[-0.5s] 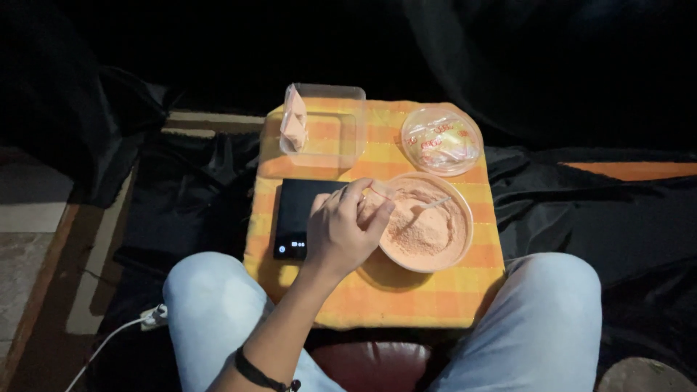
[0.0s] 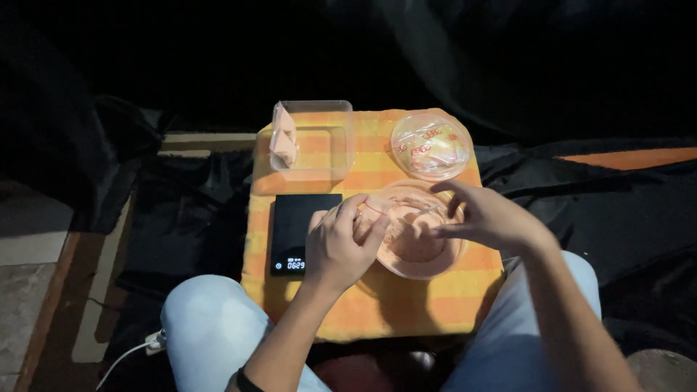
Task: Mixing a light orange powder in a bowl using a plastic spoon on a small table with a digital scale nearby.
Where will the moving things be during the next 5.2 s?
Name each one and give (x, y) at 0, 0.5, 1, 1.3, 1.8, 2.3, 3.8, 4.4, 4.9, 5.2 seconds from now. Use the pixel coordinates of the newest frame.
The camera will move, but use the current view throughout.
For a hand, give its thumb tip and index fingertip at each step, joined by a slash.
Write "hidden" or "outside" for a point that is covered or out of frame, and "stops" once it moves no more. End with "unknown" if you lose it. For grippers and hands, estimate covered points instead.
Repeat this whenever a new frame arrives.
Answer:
white plastic spoon: (433, 209) (427, 200) (443, 187) (452, 186) (428, 198) (458, 179) (454, 192) (450, 193) (436, 191) (443, 191)
small clear zip bag with orange powder: (368, 217) (373, 219) (378, 220) (384, 222) (382, 222) (385, 225) (295, 297) (381, 215) (390, 220) (392, 217)
left hand: (389, 220)/(367, 198) (393, 222)/(371, 199) (394, 225)/(376, 203) (405, 229)/(385, 206) (400, 229)/(382, 207) (400, 230)/(385, 211) (301, 304)/(276, 268) (402, 206)/(393, 199) (414, 225)/(393, 199) (412, 225)/(394, 199)
right hand: (435, 232)/(429, 192) (422, 192)/(429, 199) (449, 172)/(438, 184) (471, 167)/(452, 177) (431, 184)/(425, 196) (479, 161)/(459, 172) (459, 176)/(447, 187) (455, 182)/(444, 191) (445, 182)/(432, 191) (449, 181)/(437, 191)

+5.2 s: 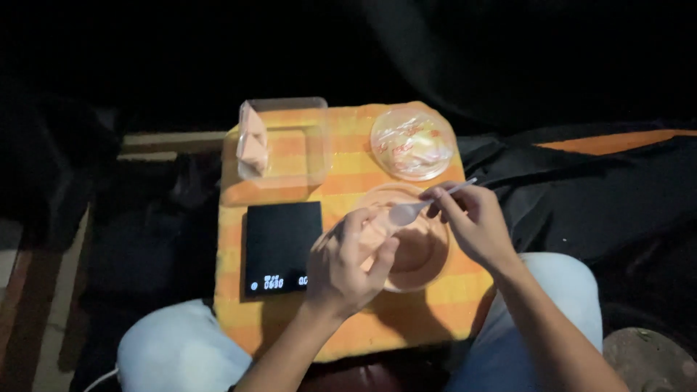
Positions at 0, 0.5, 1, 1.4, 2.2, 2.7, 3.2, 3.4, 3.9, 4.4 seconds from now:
white plastic spoon: (428, 201) (431, 202) (426, 204) (409, 211) (455, 192) (426, 206) (445, 195) (442, 212) (422, 215) (434, 210)
left hand: (396, 243)/(375, 213) (395, 240)/(373, 213) (398, 242)/(376, 216) (396, 240)/(376, 219) (393, 243)/(374, 216) (388, 237)/(367, 214) (391, 240)/(372, 216) (395, 243)/(378, 215) (382, 246)/(363, 212) (381, 258)/(375, 241)
right hand: (433, 187)/(421, 198) (433, 190)/(420, 201) (431, 192)/(417, 201) (418, 200)/(413, 209) (481, 170)/(458, 179) (434, 195)/(422, 201) (460, 176)/(442, 186) (465, 195)/(444, 199) (423, 209)/(422, 227) (569, 319)/(571, 268)

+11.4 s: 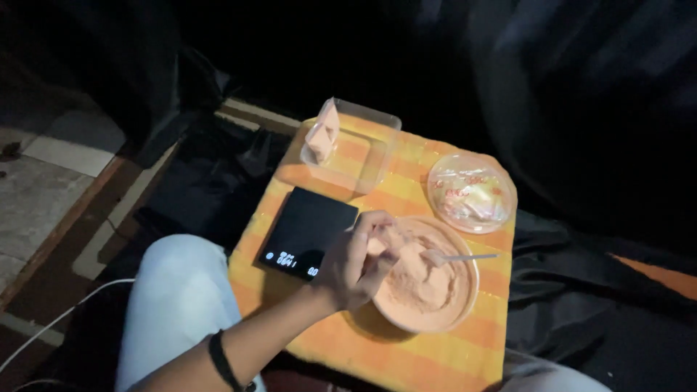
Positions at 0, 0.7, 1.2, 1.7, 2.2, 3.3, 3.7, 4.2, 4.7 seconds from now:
white plastic spoon: (457, 258) (457, 258) (457, 258) (449, 257) (452, 252) (477, 259) (487, 253) (490, 251) (474, 256)
small clear zip bag with orange powder: (379, 243) (392, 241) (386, 248) (393, 245) (392, 242) (396, 249) stops
left hand: (395, 246)/(391, 222) (408, 254)/(400, 215) (400, 265)/(400, 227) (410, 259)/(402, 222) (409, 260)/(399, 224) (412, 264)/(403, 232) (413, 265)/(404, 232) (409, 265)/(404, 236) (407, 265)/(402, 233)

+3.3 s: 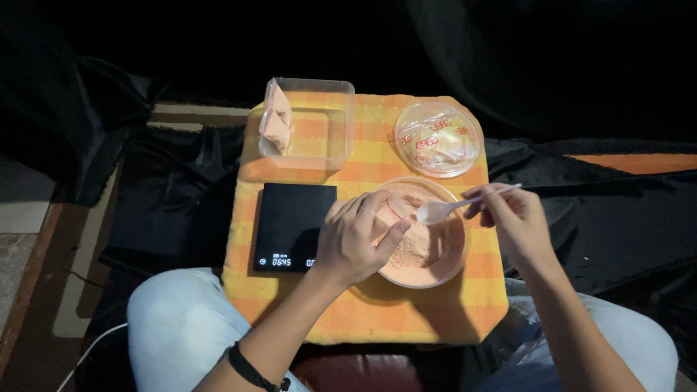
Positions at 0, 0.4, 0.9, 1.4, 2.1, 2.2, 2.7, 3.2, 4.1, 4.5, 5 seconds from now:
white plastic spoon: (465, 203) (474, 194) (476, 192) (462, 201) (472, 199) (465, 201) (444, 204) (459, 209) (492, 202) (486, 214) (466, 210)
left hand: (408, 227)/(390, 198) (409, 228)/(392, 198) (406, 229)/(392, 201) (403, 228)/(389, 199) (409, 229)/(392, 200) (411, 231)/(395, 199) (405, 223)/(385, 193) (408, 227)/(393, 199) (408, 232)/(395, 202) (418, 239)/(407, 204) (413, 231)/(397, 201)
right hand: (480, 189)/(465, 198) (498, 181)/(476, 183) (499, 181)/(475, 189) (481, 189)/(461, 196) (499, 194)/(475, 197) (484, 192)/(461, 196) (461, 196)/(441, 200) (487, 211)/(464, 206) (518, 177)/(495, 195) (520, 213)/(487, 212) (483, 185)/(466, 203)

